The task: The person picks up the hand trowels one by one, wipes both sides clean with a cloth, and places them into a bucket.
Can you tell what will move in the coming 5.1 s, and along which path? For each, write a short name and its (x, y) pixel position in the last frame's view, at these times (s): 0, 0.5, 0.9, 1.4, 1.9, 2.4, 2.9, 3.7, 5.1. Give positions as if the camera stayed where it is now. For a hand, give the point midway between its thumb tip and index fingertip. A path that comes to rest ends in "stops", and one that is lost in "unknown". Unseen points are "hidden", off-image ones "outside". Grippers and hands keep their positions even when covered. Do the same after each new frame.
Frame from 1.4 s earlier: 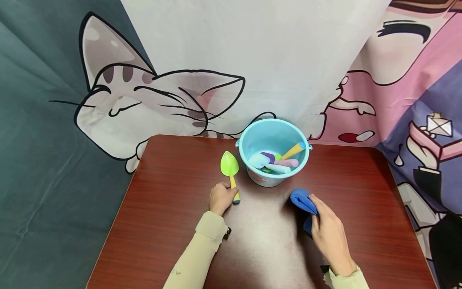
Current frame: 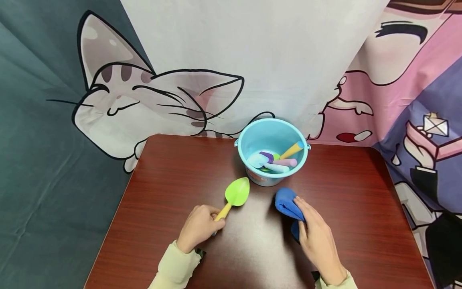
green toy trowel with yellow handle: (231, 202) (252, 219) (244, 229) (249, 227) (257, 217) (257, 214) (244, 224) (256, 221) (250, 204)
blue cloth with black trim: (290, 208) (271, 209) (271, 211) (275, 206) (282, 202) (290, 198) (273, 206) (281, 203) (290, 200)
left hand: (220, 223) (240, 236) (243, 234) (246, 234) (244, 232) (243, 232) (247, 229) (247, 234) (239, 215)
right hand: (299, 210) (279, 217) (261, 227) (267, 220) (278, 211) (296, 198) (270, 217) (274, 212) (298, 204)

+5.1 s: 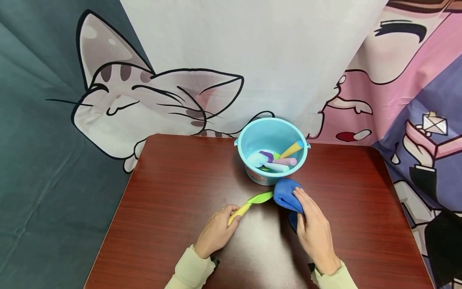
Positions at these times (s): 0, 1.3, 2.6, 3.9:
green toy trowel with yellow handle: (250, 203) (253, 215) (258, 211) (253, 207)
blue cloth with black trim: (289, 199) (276, 202) (280, 200) (307, 205)
left hand: (239, 214) (248, 221) (247, 220) (238, 216)
right hand: (298, 203) (271, 212) (283, 206) (313, 200)

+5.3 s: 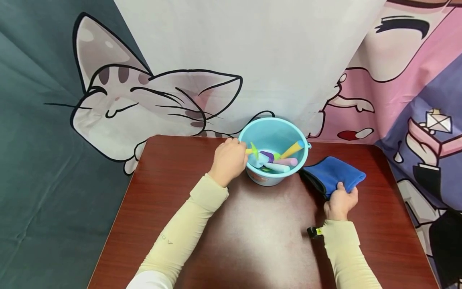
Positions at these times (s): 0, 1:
green toy trowel with yellow handle: (253, 151) (262, 162)
blue cloth with black trim: (334, 176) (321, 188)
left hand: (242, 153) (262, 164)
right hand: (346, 180) (333, 210)

